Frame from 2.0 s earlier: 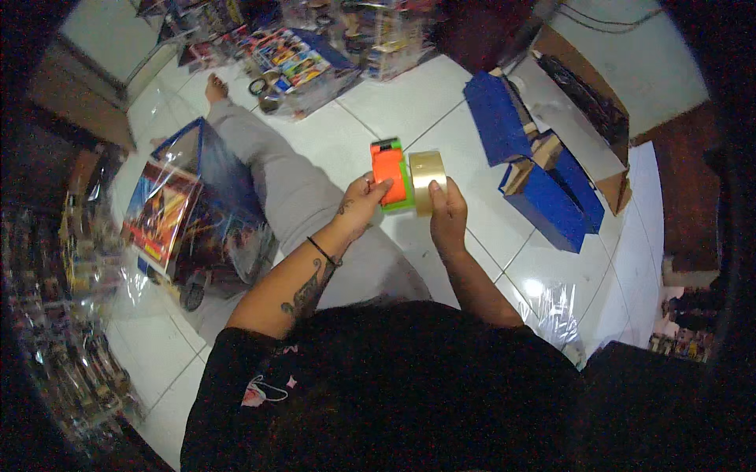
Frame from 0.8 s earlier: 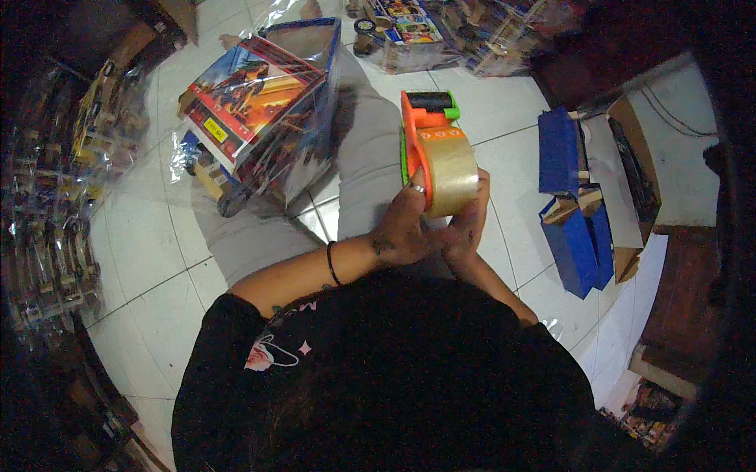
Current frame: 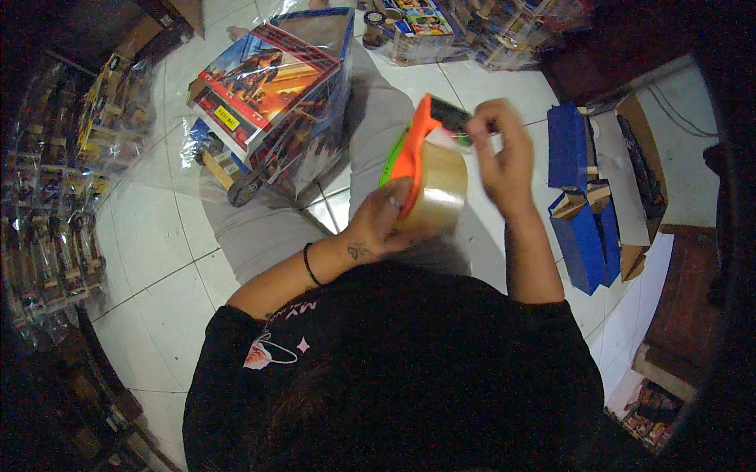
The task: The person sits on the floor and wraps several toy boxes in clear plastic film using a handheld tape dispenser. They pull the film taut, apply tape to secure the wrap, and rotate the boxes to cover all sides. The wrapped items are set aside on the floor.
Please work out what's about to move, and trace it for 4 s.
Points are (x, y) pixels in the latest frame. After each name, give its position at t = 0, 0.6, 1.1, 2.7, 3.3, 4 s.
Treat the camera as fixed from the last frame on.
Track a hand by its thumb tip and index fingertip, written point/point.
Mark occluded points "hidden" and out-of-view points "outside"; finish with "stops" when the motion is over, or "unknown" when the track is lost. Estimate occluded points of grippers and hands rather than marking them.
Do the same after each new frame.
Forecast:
orange and green tape dispenser: (413, 151) (402, 164) (426, 167) (431, 176) (426, 187) (420, 197)
roll of clear packing tape: (435, 189) (415, 208) (400, 213) (401, 197) (431, 222) (424, 233)
left hand: (433, 232)/(428, 189) (405, 248)/(399, 197) (370, 214)/(384, 204) (332, 197)/(358, 173) (351, 171)/(353, 201) (341, 176)/(350, 199)
right hand: (465, 125)/(474, 123) (451, 118)/(443, 130) (444, 140)/(457, 143) (416, 204)/(419, 162) (453, 209)/(444, 150) (458, 233)/(444, 185)

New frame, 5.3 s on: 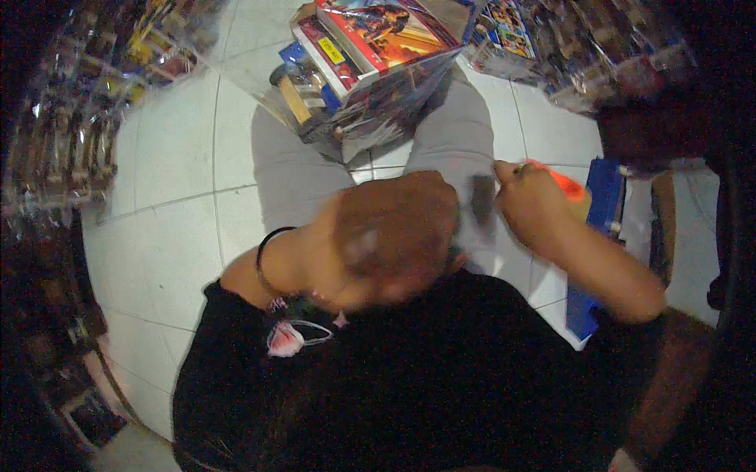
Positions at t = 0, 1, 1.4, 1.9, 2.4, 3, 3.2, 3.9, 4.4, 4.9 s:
orange and green tape dispenser: (560, 184) (523, 210) stops
roll of clear packing tape: (572, 201) (527, 221) stops
wooden toy truck in clear plastic wrap: (369, 65) (369, 65) (369, 65) (369, 65) (369, 65) (369, 65) (369, 65) (369, 65) (377, 72) (430, 34)
tape scrap with orange tab: hidden (442, 166) (459, 178) hidden hidden hidden hidden hidden hidden (565, 212)
left hand: (434, 191)/(422, 196) (448, 169)/(454, 181) (449, 162)/(459, 180) (442, 119)/(470, 130) (422, 136)/(462, 131) (442, 133)/(452, 88) (453, 138)/(472, 104) (413, 179)/(393, 93) outside outside
right hand: (518, 232)/(502, 197) (531, 220)/(543, 217) (469, 184)/(473, 165) (452, 181)/(449, 138) (431, 177)/(417, 162) (491, 152)/(482, 83) (478, 170)/(481, 80) (567, 184)/(584, 166) (529, 119)/(562, 69) unknown

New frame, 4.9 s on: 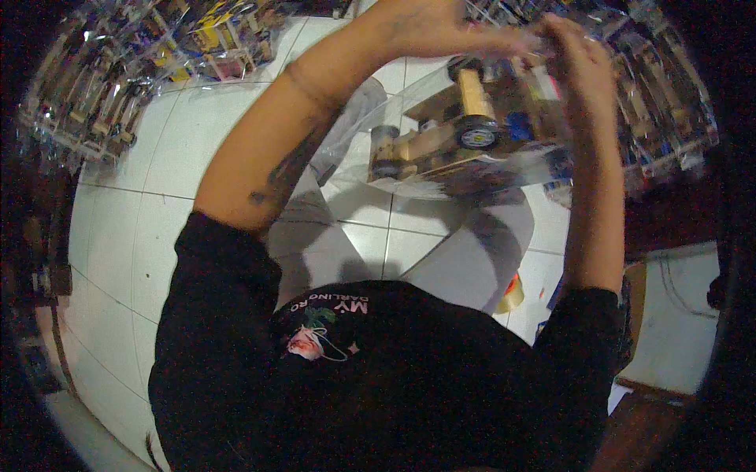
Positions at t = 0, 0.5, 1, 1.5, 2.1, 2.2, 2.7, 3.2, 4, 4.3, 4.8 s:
wooden toy truck in clear plastic wrap: (472, 127) (456, 123) (421, 142) (435, 139) (349, 132) (349, 135) (396, 149) (428, 157) (420, 158) (412, 151) (415, 144)
left hand: (482, 48)/(462, 11) (317, 114)/(307, 118) (411, 161)/(393, 91) (368, 106)/(357, 96) (255, 104)/(284, 95) (255, 103)/(285, 95) (291, 124)/(308, 122) (373, 154)/(374, 127) (474, 232)/(489, 178) (477, 209)/(460, 140) (469, 196)/(448, 134)
right hand: (553, 20)/(540, 23) (611, 49)/(610, 67) (415, 55)/(432, 67) (324, 136)/(334, 120) (437, 117)/(435, 113) (449, 138)/(444, 139) (482, 149)/(503, 95) (544, 102)/(546, 99) (454, 92)/(447, 80) (463, 108)/(453, 95) (474, 124)/(460, 107)

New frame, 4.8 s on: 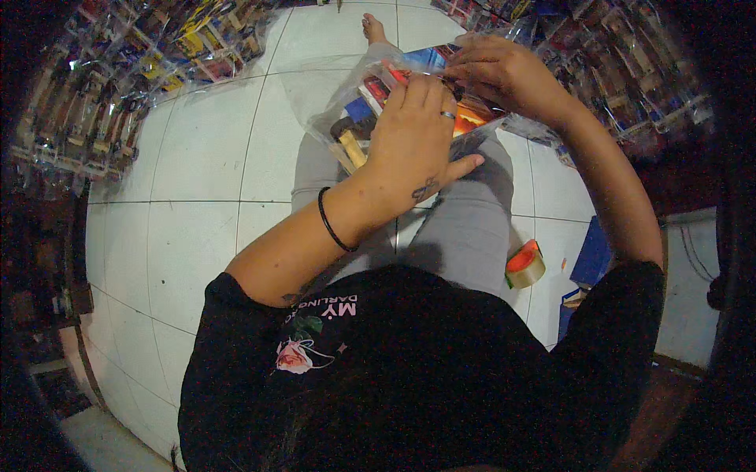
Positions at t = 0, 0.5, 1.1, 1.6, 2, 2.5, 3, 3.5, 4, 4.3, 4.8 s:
orange and green tape dispenser: (523, 258) (523, 258) (523, 258) (517, 260) (509, 268) (512, 252) (546, 258) (443, 35) (456, 49) (520, 149) (519, 247)
roll of clear packing tape: (527, 268) (527, 268) (527, 268) (523, 268) (518, 276) (511, 275) (533, 265) (456, 56) (481, 66) (531, 191) (513, 275)
wooden toy truck in clear plastic wrap: (413, 116) (421, 117) (431, 120) (450, 128) (438, 128) (430, 129) (432, 128) (423, 133) (412, 132) (422, 130) (429, 128)
left hand: (473, 161)/(441, 96) (468, 159)/(434, 97) (464, 160)/(458, 128) (456, 173)/(455, 148) (454, 180)/(453, 156) (458, 182)/(456, 155) (459, 181)/(462, 145) (465, 184)/(464, 151) (465, 178)/(463, 150) (471, 186)/(469, 166) (457, 181)/(480, 155)
right hand: (469, 84)/(450, 67) (477, 112)/(456, 88) (493, 133)/(473, 103) (532, 266)/(541, 282) (515, 266)/(518, 265) (508, 273)/(505, 276) (548, 269)/(541, 265) (463, 26)/outside (481, 38)/(467, 22) (555, 187)/(556, 131) (526, 280)/(537, 237)

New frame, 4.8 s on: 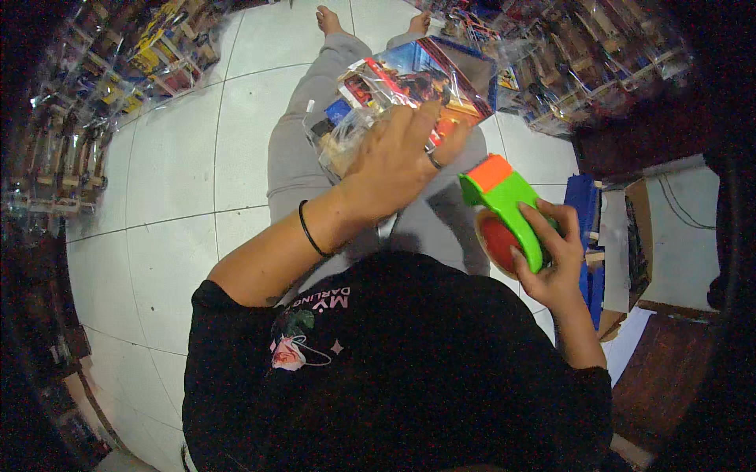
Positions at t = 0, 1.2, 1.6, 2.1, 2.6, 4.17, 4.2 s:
orange and green tape dispenser: (506, 215) (519, 199) (519, 199) (519, 199) (519, 199) (565, 132) (566, 107)
roll of clear packing tape: (503, 243) (524, 211) hidden hidden hidden (551, 139) (553, 113)
wooden toy truck in clear plastic wrap: (399, 109) (400, 105) (351, 100) (385, 124) (369, 120) (379, 128) (378, 126)
left hand: (434, 158)/(454, 130) outside outside (217, 144)/(222, 157) (369, 120)/(358, 76) (394, 103)/(381, 107) (392, 104)/(381, 108)
right hand: (516, 247)/(521, 203) (385, 172)/(447, 98) (455, 148)/(451, 146) (500, 77)/(502, 65) (406, 101)/(404, 91) (556, 162)/(554, 157) (565, 139)/(567, 131)

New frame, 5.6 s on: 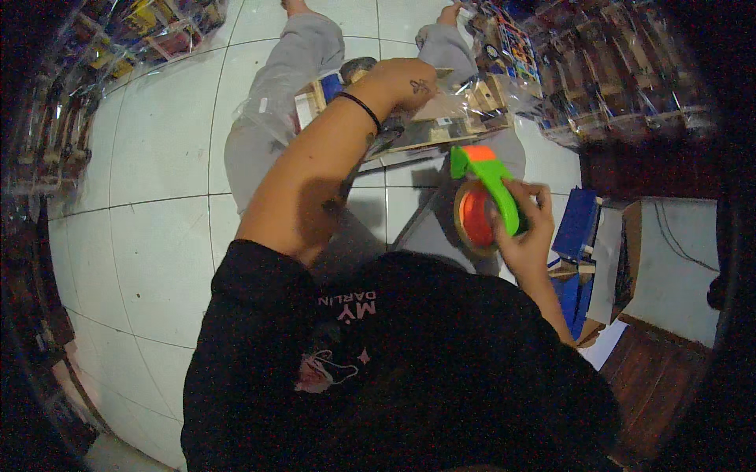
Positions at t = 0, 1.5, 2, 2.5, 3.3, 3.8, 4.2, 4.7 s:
orange and green tape dispenser: (487, 196) (525, 206) (525, 206) (525, 206) (525, 206) (525, 206) (520, 199) (563, 82)
roll of clear packing tape: (477, 217) (515, 208) (515, 208) (515, 208) (515, 208) (515, 208) (508, 201) (550, 115)
wooden toy truck in clear plastic wrap: (404, 118) (392, 116) (412, 108) (441, 158) (455, 175) (458, 177) (453, 166) (450, 150)
left hand: (428, 95)/(417, 91) (422, 76)/(390, 87) (350, 45)/(376, 71) (411, 168)/(378, 116) (436, 236)/(467, 197) (446, 238)/(493, 199) (437, 223)/(469, 171) (438, 245)/(468, 158)
right hand: (494, 214)/(506, 181) (472, 190)/(505, 167) (457, 46)/(434, 45) (491, 48)/(470, 34) (467, 114)/(443, 103) (463, 242)/(456, 204) (511, 201)/(519, 208) (580, 125)/(607, 83)

